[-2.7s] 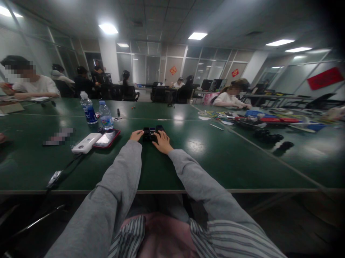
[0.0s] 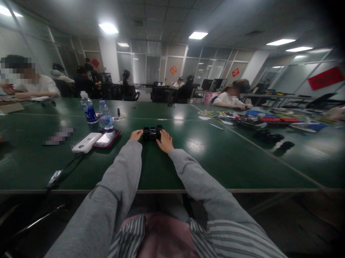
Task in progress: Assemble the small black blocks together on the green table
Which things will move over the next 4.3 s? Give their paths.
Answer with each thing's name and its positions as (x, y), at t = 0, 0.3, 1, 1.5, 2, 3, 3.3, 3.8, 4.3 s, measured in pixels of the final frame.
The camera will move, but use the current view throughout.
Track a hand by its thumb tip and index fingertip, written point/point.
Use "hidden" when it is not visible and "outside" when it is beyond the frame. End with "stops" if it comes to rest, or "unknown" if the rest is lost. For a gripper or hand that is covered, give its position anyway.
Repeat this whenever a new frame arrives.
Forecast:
right hand: (158, 140)/(161, 131) (159, 140)/(160, 132) (159, 139)/(159, 133) (155, 142)/(154, 135) (164, 136)/(164, 129) (163, 136)/(160, 133) stops

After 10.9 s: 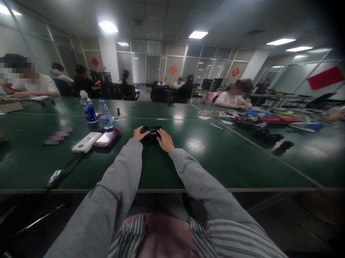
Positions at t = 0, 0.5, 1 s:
small black block: (159, 132) (160, 131) (169, 130)
right hand: (158, 137)/(158, 131) (161, 135)/(161, 130) (167, 134)/(169, 129)

